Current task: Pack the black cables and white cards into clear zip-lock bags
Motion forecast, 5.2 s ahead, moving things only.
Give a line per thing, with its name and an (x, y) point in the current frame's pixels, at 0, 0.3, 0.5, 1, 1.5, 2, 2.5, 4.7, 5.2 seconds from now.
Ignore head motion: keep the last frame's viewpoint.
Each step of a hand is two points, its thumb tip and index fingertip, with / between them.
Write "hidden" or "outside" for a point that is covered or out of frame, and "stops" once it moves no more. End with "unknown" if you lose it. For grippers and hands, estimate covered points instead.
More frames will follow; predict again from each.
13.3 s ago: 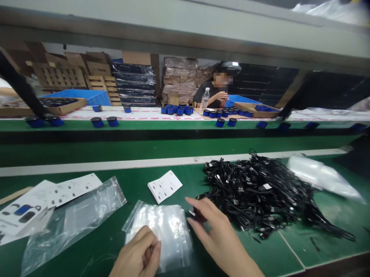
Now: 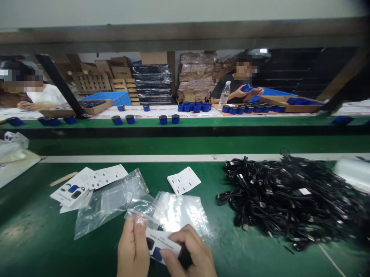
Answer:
clear zip-lock bag: (145, 218) (146, 214) (152, 214) (162, 222) (175, 237) (173, 233) hidden (166, 241) (166, 246)
white printed card: (163, 246) (167, 244) (169, 243) (175, 240) (176, 243) (174, 234) hidden (166, 241) (162, 243)
coiled black cable: (227, 198) (227, 198) (227, 198) (227, 198) (227, 198) (227, 198) (224, 195) (181, 258) (174, 250)
left hand: (142, 216)/(146, 225) (143, 217)/(146, 230) (149, 219)/(150, 235) (164, 231)/(165, 242) (172, 240)/(173, 251) unknown

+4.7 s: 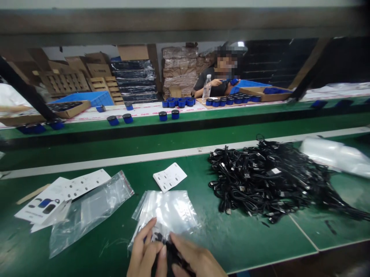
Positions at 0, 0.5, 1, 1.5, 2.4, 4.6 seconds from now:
clear zip-lock bag: (151, 240) (152, 245) (162, 262) (164, 260) (169, 264) hidden
white printed card: (151, 240) (148, 243) (158, 267) (164, 268) (169, 269) hidden
coiled black cable: (168, 254) (161, 247) (159, 265) (162, 266) (166, 268) hidden
clear zip-lock bag: hidden hidden hidden (168, 215) (168, 215) (179, 210)
right hand: (174, 262)/(163, 237) (175, 252)/(176, 268) (171, 254)/(170, 267) (178, 243)/(180, 253) (179, 239)/(183, 250) (193, 204)/(191, 215)

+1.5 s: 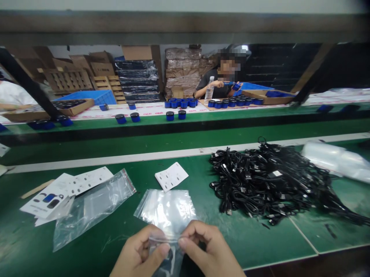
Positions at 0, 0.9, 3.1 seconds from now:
clear zip-lock bag: (171, 213) (171, 213) (181, 208)
left hand: (167, 237)/(167, 246) (167, 240)/(167, 248) outside/(185, 258)
right hand: (181, 240)/(182, 250) (181, 236)/(185, 247) (195, 203)/(192, 214)

